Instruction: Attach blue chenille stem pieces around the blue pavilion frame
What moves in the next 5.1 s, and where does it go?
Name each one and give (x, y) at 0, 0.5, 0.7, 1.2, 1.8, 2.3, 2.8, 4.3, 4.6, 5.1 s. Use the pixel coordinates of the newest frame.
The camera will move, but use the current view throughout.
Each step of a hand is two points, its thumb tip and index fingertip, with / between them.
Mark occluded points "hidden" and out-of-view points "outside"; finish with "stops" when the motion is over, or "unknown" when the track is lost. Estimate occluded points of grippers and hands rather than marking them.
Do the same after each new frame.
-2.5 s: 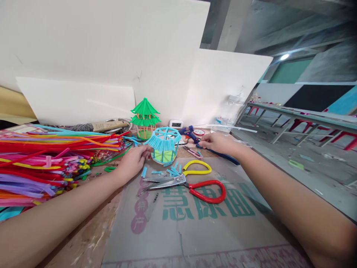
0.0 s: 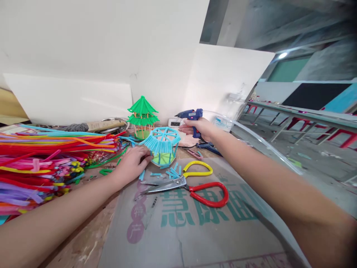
dark blue hot glue gun: (191, 115) (198, 119) (210, 133) (202, 144) (200, 146) (200, 146) hidden (202, 146) stops
right hand: (183, 121)/(183, 122) (188, 123)/(189, 130) (198, 137)/(193, 144) (192, 153)/(201, 158) (190, 153)/(192, 152) (189, 155)/(187, 149) unknown

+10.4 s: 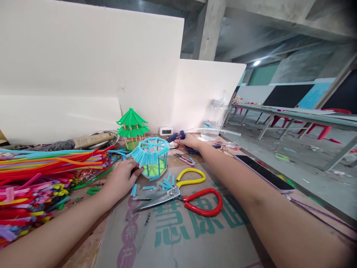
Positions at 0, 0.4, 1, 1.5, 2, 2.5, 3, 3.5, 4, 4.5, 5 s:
short blue chenille stem piece: hidden hidden hidden hidden hidden (185, 156) (177, 168) (176, 176) stops
right hand: (176, 141)/(179, 142) (181, 142)/(182, 140) (192, 159)/(192, 161) (178, 163)/(177, 162) (178, 169)/(180, 167) (180, 160)/(185, 159) (177, 173)/(178, 172) (177, 179)/(176, 180) (177, 180)/(176, 180) stops

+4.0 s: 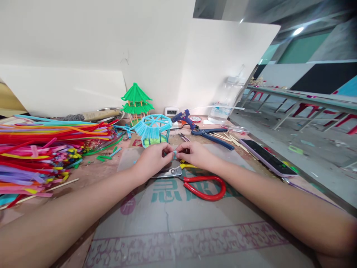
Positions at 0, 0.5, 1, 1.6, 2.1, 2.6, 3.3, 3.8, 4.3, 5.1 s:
scissors with red and yellow handles: (182, 173) (182, 173) (182, 173) (182, 173) (182, 173) (187, 159) (198, 129) (192, 133) (189, 140) (190, 140)
short blue chenille stem piece: (175, 153) (175, 153) (174, 154) (174, 154) (174, 152) (152, 133) (143, 129) (144, 131) (151, 137) (153, 135)
left hand: (173, 154)/(173, 156) (173, 154)/(173, 155) (173, 153)/(173, 155) (173, 154)/(174, 155) (175, 154)/(173, 155) (155, 133)/(151, 133) (148, 129)/(143, 129) (148, 130)/(145, 132) (154, 139)/(153, 139) (154, 142)/(156, 142)

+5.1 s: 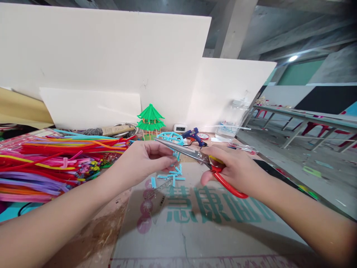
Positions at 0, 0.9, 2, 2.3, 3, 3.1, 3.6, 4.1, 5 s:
scissors with red and yellow handles: (205, 160) (194, 178) stops
short blue chenille stem piece: (175, 155) (166, 168) (174, 180) (181, 173) (186, 148) (185, 147) (183, 153) stops
left hand: (176, 161)/(176, 161) (162, 170)/(164, 171) (170, 181)/(169, 184) (173, 177)/(169, 180) (153, 171)/(142, 172) (155, 167)/(146, 169) (164, 163)/(156, 162) (161, 161)/(157, 164) (161, 161)/(157, 164)
right hand: (198, 179)/(197, 156) (207, 185)/(193, 176) (188, 175)/(187, 177) (188, 174)/(186, 176) (187, 148)/(190, 154) (185, 147)/(188, 153) (184, 154)/(185, 158) (183, 152)/(185, 157) (181, 148)/(184, 160)

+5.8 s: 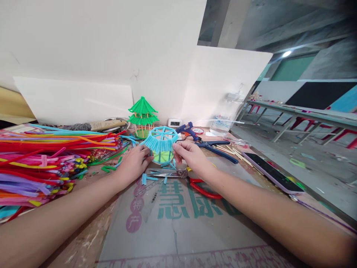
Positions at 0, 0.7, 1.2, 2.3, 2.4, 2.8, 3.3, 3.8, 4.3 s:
right hand: (172, 143)/(178, 157) (166, 158)/(164, 140) (166, 156)/(165, 139) (165, 156)/(164, 140) stops

